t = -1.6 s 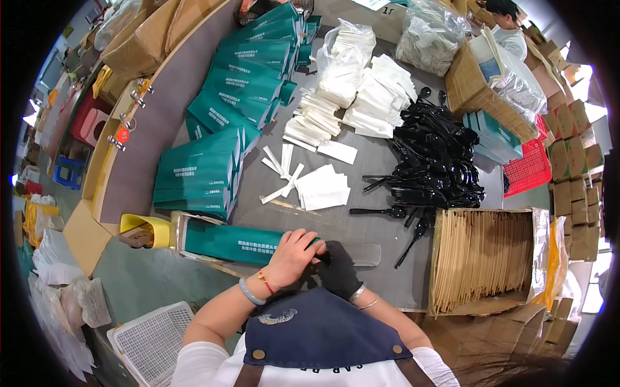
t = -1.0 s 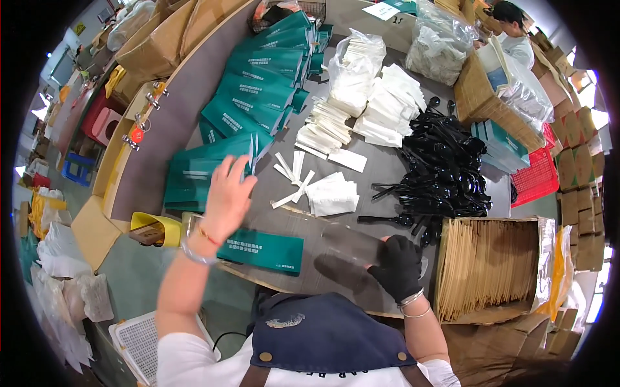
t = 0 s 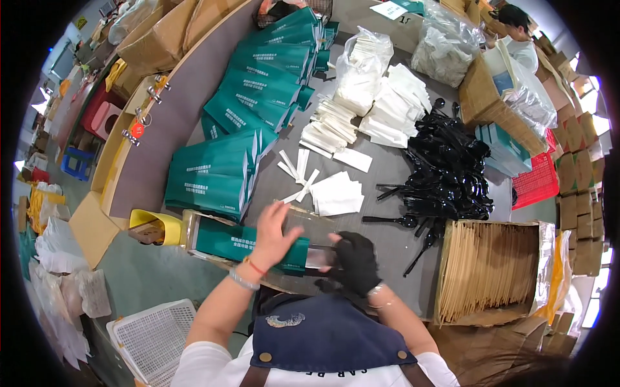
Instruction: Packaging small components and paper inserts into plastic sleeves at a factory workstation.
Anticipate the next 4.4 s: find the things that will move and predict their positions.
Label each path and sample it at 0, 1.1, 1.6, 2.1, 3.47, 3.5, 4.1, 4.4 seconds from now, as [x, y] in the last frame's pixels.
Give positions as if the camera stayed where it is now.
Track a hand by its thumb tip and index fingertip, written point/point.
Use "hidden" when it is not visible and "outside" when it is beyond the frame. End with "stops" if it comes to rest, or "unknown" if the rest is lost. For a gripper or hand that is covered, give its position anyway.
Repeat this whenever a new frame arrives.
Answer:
clear plastic loading guide: [327, 258] [349, 259] [349, 259] [349, 259] [352, 253] [350, 255] [372, 252] [373, 254]
green printed sleeve: [248, 245] [251, 246] [251, 246] [251, 246] [265, 248] [264, 247] [205, 179] [235, 112]
stack of filled green sleeves: [210, 181] [210, 181] [210, 181] [210, 181] [210, 181] [210, 181] [213, 172] [241, 106]
pair of wooden chopsticks: hidden hidden [423, 239] [378, 231] hidden hidden hidden hidden
black plastic spoon: [423, 248] [423, 248] [423, 248] [387, 248] hidden hidden hidden hidden
folded white napkin: hidden [329, 198] [329, 200] [336, 261] hidden hidden hidden hidden
white toothpick packet: [294, 196] hidden hidden [339, 258] hidden hidden hidden hidden
left hand: [298, 230]/[287, 205] [329, 225]/[327, 211] [322, 222]/[327, 210] [317, 262]/[324, 251] [318, 269]/[335, 243] [317, 268]/[336, 245] [237, 216]/[224, 163] [271, 142]/[258, 97]
right hand: [331, 269]/[339, 240] [467, 280]/[472, 280] [423, 272]/[431, 258] [383, 252]/[385, 252] [329, 269]/[338, 251] [335, 268]/[345, 249] [371, 269]/[388, 249] [366, 271]/[384, 252]

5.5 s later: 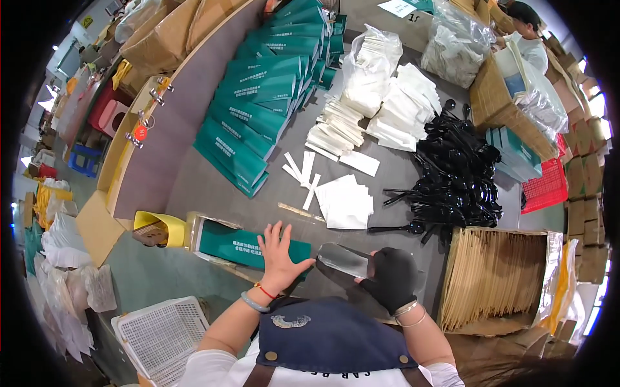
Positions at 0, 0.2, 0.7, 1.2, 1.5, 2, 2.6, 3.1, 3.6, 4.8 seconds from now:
clear plastic loading guide: [362, 264] [356, 268] [343, 265] [343, 265] [343, 265] [343, 265] [343, 265] [343, 265] [357, 263] [342, 263]
green printed sleeve: [252, 248] [251, 246] [253, 247] [253, 247] [253, 247] [253, 247] [255, 245] [263, 249] [270, 250] [222, 194]
pair of wooden chopsticks: hidden hidden hidden hidden [509, 262] [374, 221] [326, 261] [334, 263] hidden hidden
black plastic spoon: hidden hidden hidden hidden hidden [386, 232] [335, 253] hidden hidden hidden
folded white napkin: hidden hidden hidden hidden [349, 226] [350, 226] [332, 265] hidden hidden hidden
white toothpick packet: [311, 192] [311, 192] [311, 186] [303, 192] [315, 196] [341, 231] hidden hidden hidden hidden
left hand: [311, 261]/[289, 228] [311, 260]/[288, 223] [303, 199]/[297, 195] [292, 201]/[288, 200] [305, 206]/[301, 206] [335, 235]/[334, 225] [307, 270]/[310, 246] [315, 276]/[322, 246] [322, 271]/[342, 250] [309, 257]/[291, 222]
right hand: [360, 282]/[375, 258] [351, 285]/[362, 259] [455, 266]/[463, 264] [477, 287]/[475, 291] [482, 276]/[481, 273] [401, 236]/[401, 224] [355, 267]/[354, 254] [348, 272]/[342, 263] [347, 266]/[353, 260] [323, 276]/[334, 249]

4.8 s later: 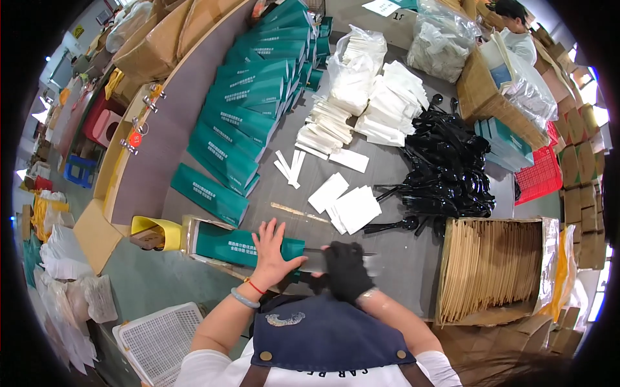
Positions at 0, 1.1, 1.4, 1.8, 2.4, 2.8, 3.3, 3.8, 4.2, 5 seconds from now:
clear plastic loading guide: [334, 261] [335, 261] [335, 261] [335, 261] [335, 261] [335, 261] [344, 261] [354, 262] [321, 259] [329, 261]
green printed sleeve: [247, 246] [246, 248] [246, 248] [246, 248] [246, 250] [256, 253] [260, 251] [210, 187] stops
pair of wooden chopsticks: hidden [498, 261] [433, 261] [359, 226] [331, 262] [336, 266] hidden hidden hidden hidden
folded white napkin: hidden [353, 217] [352, 215] [338, 259] [323, 265] hidden hidden hidden hidden hidden
white toothpick packet: hidden [335, 206] [333, 228] [330, 262] hidden hidden hidden hidden hidden hidden
left hand: [302, 258]/[282, 225] [337, 220]/[335, 215] [336, 226]/[333, 218] [323, 262]/[328, 250] [296, 275]/[299, 251] [313, 279]/[322, 248] [308, 266]/[322, 259] [303, 260]/[280, 227] [303, 255]/[286, 224] [312, 202]/[305, 192]
right hand: [317, 275]/[326, 249] [484, 279]/[484, 279] [422, 262]/[421, 258] [389, 231]/[390, 224] [362, 272]/[357, 257] [352, 270]/[352, 263] [346, 275]/[355, 250] [360, 279]/[373, 254] [319, 273]/[328, 248] [472, 282]/[475, 282]

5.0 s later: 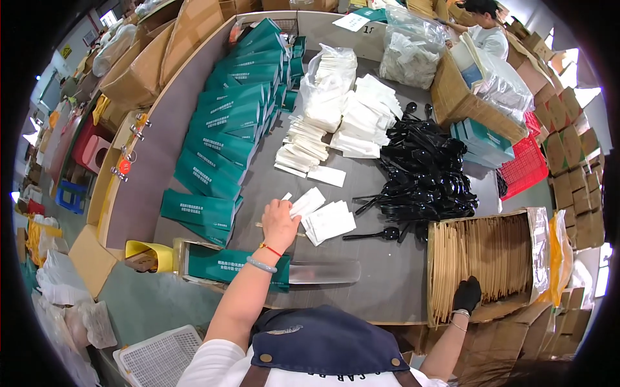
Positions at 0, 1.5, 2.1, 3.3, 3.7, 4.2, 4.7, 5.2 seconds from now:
clear plastic loading guide: [317, 273] [317, 273] [317, 273] [328, 274] [347, 267] [316, 276] [320, 273] [320, 273]
green printed sleeve: [235, 267] [235, 267] [235, 267] [249, 271] [207, 219] [195, 219] stops
pair of wooden chopsticks: hidden [382, 219] [320, 259] hidden hidden hidden hidden hidden
black plastic spoon: [375, 235] hidden [321, 268] hidden hidden hidden hidden hidden
folded white napkin: hidden [305, 229] [314, 276] hidden hidden hidden hidden hidden
white toothpick packet: [285, 199] [282, 220] hidden hidden hidden hidden hidden hidden
left hand: [297, 218]/[289, 208] [288, 227]/[285, 223] [295, 289]/[300, 279] [302, 282]/[316, 271] [265, 248]/[263, 228] [295, 274]/[270, 241] [278, 212]/[272, 213] [295, 216]/[288, 208]
right hand: [465, 282]/[468, 281] [386, 237]/[390, 231] [338, 270]/[338, 257] [329, 286]/[335, 264] [354, 285]/[365, 260] [321, 291]/[326, 265] [460, 270]/[468, 267] [462, 285]/[464, 286]

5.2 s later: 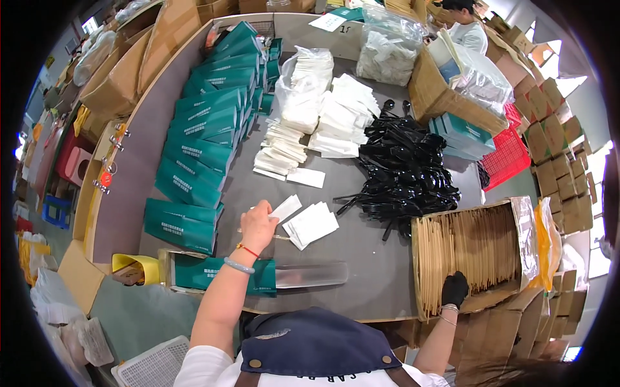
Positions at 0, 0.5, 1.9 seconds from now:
pair of wooden chopsticks: hidden [382, 191] [318, 282]
folded white napkin: [285, 209] [313, 277] hidden
white toothpick packet: [254, 209] [311, 274] hidden
left hand: [277, 220]/[270, 212] [297, 281]/[302, 271] [290, 293]/[294, 265]
right hand: [450, 277]/[452, 278] [398, 213]/[400, 205] [336, 280]/[336, 277]

